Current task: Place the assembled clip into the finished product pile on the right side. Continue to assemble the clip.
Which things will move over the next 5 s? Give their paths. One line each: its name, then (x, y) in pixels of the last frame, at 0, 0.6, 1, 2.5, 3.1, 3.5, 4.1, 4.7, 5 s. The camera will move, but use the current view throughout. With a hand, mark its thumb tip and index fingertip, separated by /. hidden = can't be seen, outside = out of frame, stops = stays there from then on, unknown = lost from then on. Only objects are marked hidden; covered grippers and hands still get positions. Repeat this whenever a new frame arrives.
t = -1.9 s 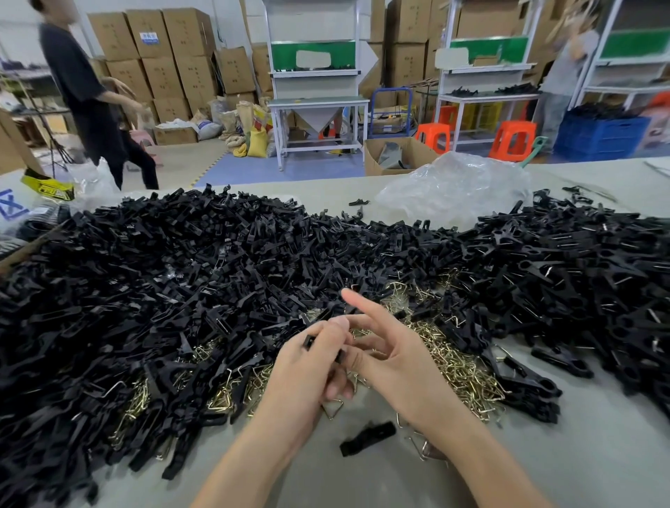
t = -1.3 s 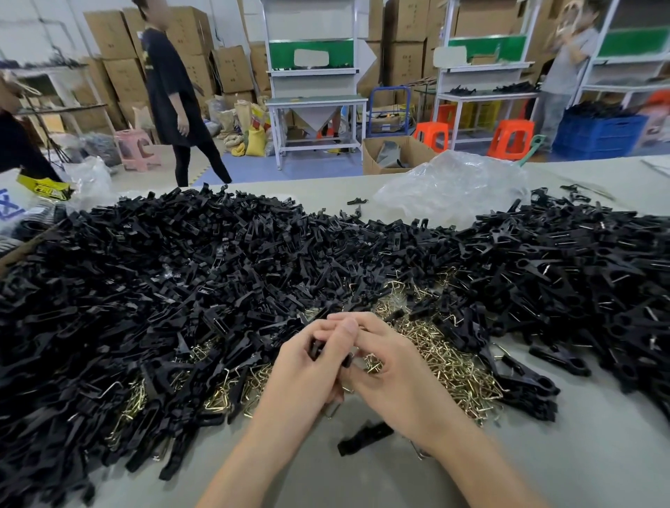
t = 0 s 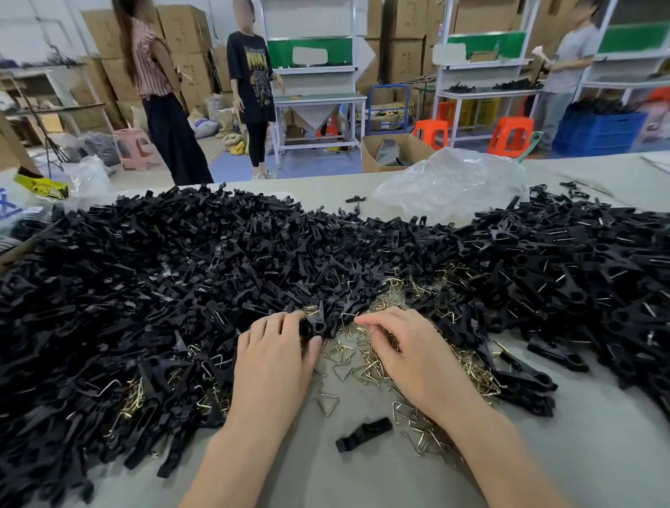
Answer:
black plastic clip half: hidden hidden hidden (352, 322) (366, 316) (395, 299) (393, 300) (385, 306) (377, 310)
black plastic clip half: hidden hidden hidden (333, 318) (351, 306) (390, 289) (388, 290) (379, 296) (370, 299)
brass wire spring: hidden hidden hidden hidden hidden hidden (353, 368) (350, 330) (336, 324)
left hand: (318, 339)/(301, 318) (291, 338)/(287, 325) (313, 315)/(311, 299) (337, 327)/(336, 315) (336, 325)/(341, 306) (380, 373)/(374, 352) (361, 362)/(362, 355) (320, 351)/(349, 327) (310, 347)/(347, 306)
right hand: (371, 327)/(352, 316) (372, 325)/(353, 317) (351, 332)/(345, 287) (353, 321)/(342, 306) (366, 315)/(361, 291) (393, 300)/(395, 276) (393, 302)/(396, 275) (383, 305)/(384, 280) (380, 308)/(378, 284)

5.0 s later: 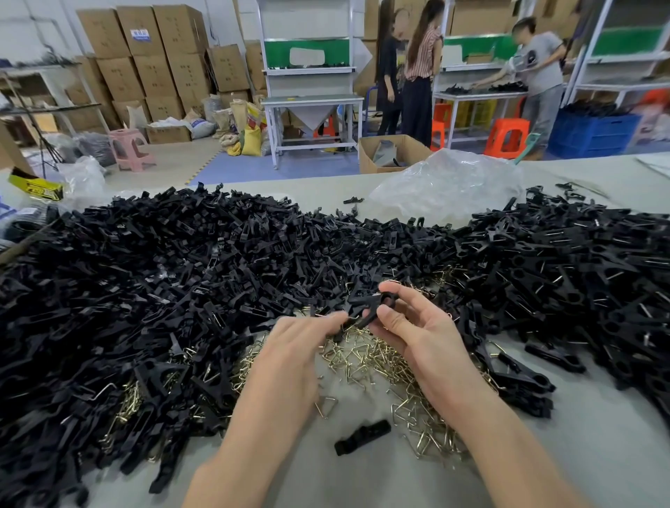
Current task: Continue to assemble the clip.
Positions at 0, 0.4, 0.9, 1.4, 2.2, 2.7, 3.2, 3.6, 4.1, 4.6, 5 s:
black plastic clip half: (375, 311) (345, 326) (342, 329) (340, 329) (341, 330) (330, 353) (334, 359) hidden hidden hidden hidden
black plastic clip half: (368, 301) (339, 316) (334, 318) (333, 318) (333, 320) (306, 341) (307, 345) (305, 339) (311, 342) hidden hidden
brass wire spring: (334, 326) (311, 317) (320, 328) (321, 328) hidden hidden hidden hidden hidden hidden hidden
left hand: (308, 349)/(345, 308) (306, 316)/(300, 295) (319, 322)/(316, 304) (313, 322)/(307, 304) (329, 330)/(337, 308) (346, 321)/(374, 326) (367, 330)/(361, 342) (339, 325)/(335, 343) (347, 321)/(345, 328) (291, 335)/(277, 307) (276, 340)/(266, 327)
right hand: (378, 310)/(376, 285) (345, 332)/(345, 306) (341, 340)/(344, 312) (343, 340)/(344, 313) (346, 336)/(343, 309) (333, 352)/(318, 336) (327, 349)/(313, 340) (316, 363)/(319, 309) (322, 358)/(306, 326) (429, 281)/(419, 268) (394, 301)/(383, 285)

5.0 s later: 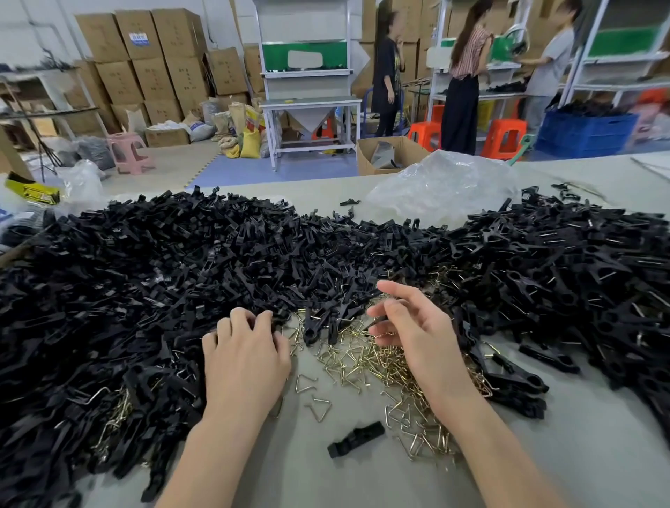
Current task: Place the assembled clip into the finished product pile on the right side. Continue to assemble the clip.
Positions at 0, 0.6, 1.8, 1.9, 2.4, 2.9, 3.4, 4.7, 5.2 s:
black plastic clip half: (379, 319) (374, 324) (346, 332) (345, 325) (350, 319) (359, 331) (363, 317) (361, 361) (353, 318)
black plastic clip half: hidden (280, 332) (320, 321) (315, 322) (332, 321) (341, 318) (352, 316) (349, 347) (341, 309)
left hand: (271, 342)/(262, 330) (281, 337)/(272, 335) (306, 313)/(331, 324) (301, 312)/(321, 319) (326, 325)/(324, 314) (337, 331)/(339, 316) (359, 340)/(360, 336) (380, 372)/(368, 356) (336, 344)/(321, 313)
right hand: (388, 303)/(376, 287) (383, 308)/(369, 291) (337, 336)/(336, 326) (342, 329)/(343, 321) (351, 327)/(344, 298) (336, 339)/(345, 310) (347, 320)/(343, 308) (343, 319)/(366, 343) (362, 307)/(352, 299)

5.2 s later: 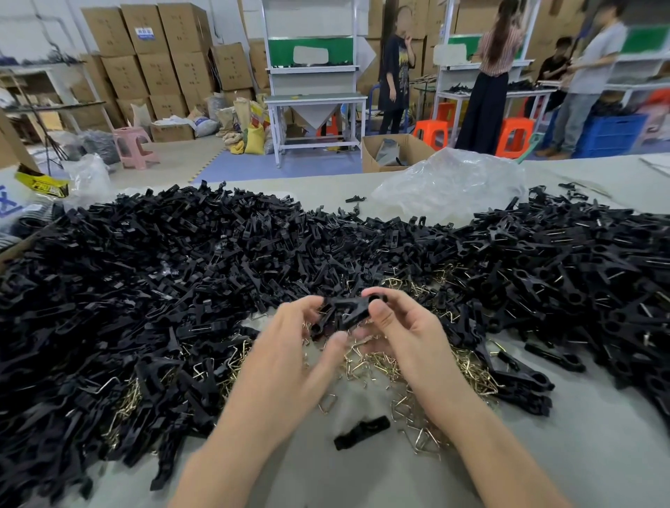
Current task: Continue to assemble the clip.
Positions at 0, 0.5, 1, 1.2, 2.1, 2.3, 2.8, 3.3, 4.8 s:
black plastic clip half: (360, 313) (368, 308) (356, 316) (356, 318) (350, 321) (350, 320) (349, 325) (335, 363) (351, 319)
black plastic clip half: (349, 304) (361, 298) (348, 305) (348, 308) (341, 310) (342, 310) (341, 314) (308, 341) (333, 322)
brass wire spring: hidden hidden hidden (317, 332) (327, 323) (329, 324) (332, 328) hidden hidden
left hand: (343, 339)/(328, 308) (298, 343)/(289, 350) (304, 322)/(303, 328) (287, 372)/(317, 328) (319, 322)/(321, 313) (321, 323)/(323, 314) (329, 322)/(326, 294) (350, 324)/(372, 321) (362, 333)/(347, 309)
right hand: (370, 303)/(359, 295) (380, 296)/(370, 290) (371, 303)/(356, 296) (370, 305)/(354, 297) (357, 315)/(347, 298) (359, 313)/(348, 298) (360, 320)/(344, 307) (334, 352)/(313, 335) (348, 326)/(336, 307)

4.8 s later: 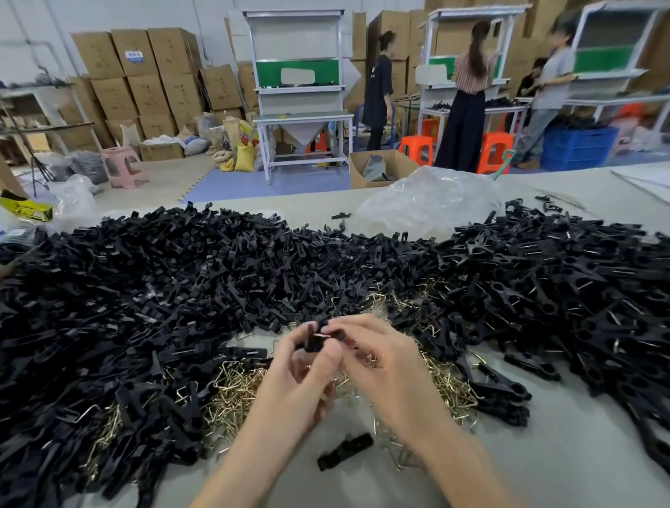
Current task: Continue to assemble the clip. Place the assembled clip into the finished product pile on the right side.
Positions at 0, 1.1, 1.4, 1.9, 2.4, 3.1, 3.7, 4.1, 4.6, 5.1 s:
black plastic clip half: hidden hidden hidden hidden (327, 345) (332, 343) (309, 338) (330, 324) (329, 318) (324, 327)
black plastic clip half: hidden hidden hidden hidden hidden hidden (281, 337) (301, 348) (279, 330) (296, 323)
left hand: (340, 350)/(329, 326) (297, 352)/(282, 369) (273, 332)/(276, 339) (283, 347)/(289, 340) (253, 337)/(260, 329) (238, 316)/(257, 322) (284, 339)/(300, 304) (296, 337)/(307, 332) (286, 331)/(305, 325) (303, 342)/(312, 321)
right hand: (329, 343)/(317, 324) (349, 350)/(332, 338) (358, 341)/(338, 332) (369, 329)/(354, 317) (315, 344)/(317, 314) (312, 345)/(308, 335) (298, 350)/(289, 321) (321, 333)/(317, 304) (328, 332)/(318, 311) (320, 338)/(315, 315)

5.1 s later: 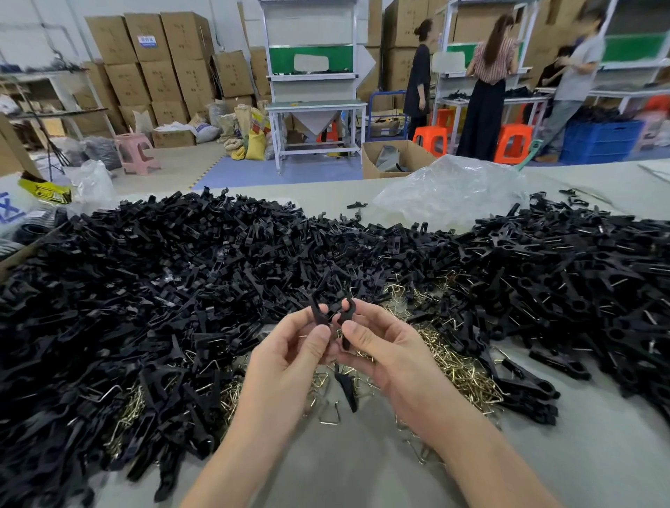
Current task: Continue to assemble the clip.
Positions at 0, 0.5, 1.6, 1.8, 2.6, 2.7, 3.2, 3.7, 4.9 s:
black plastic clip half: (347, 318) (345, 327) (334, 332) (334, 333) (366, 316) (365, 317) (346, 323) (338, 329) (325, 355)
black plastic clip half: (318, 313) (321, 327) (330, 320) (330, 320) (363, 305) (360, 306) (343, 310) (332, 317) (310, 339)
brass wire spring: hidden hidden hidden hidden hidden (310, 369) (311, 319) (316, 327) hidden
left hand: (325, 332)/(334, 311) (307, 333)/(325, 313) (320, 331)/(325, 325) (320, 331)/(325, 328) (331, 380)/(322, 354) (323, 367)/(321, 355) (306, 323)/(316, 332) (314, 325)/(327, 326) (340, 331)/(360, 338)
right hand: (343, 329)/(336, 305) (342, 331)/(336, 307) (327, 342)/(331, 320) (329, 341)/(336, 318) (367, 311)/(377, 299) (364, 311)/(374, 300) (350, 326)/(361, 311) (339, 333)/(351, 318) (330, 347)/(324, 335)

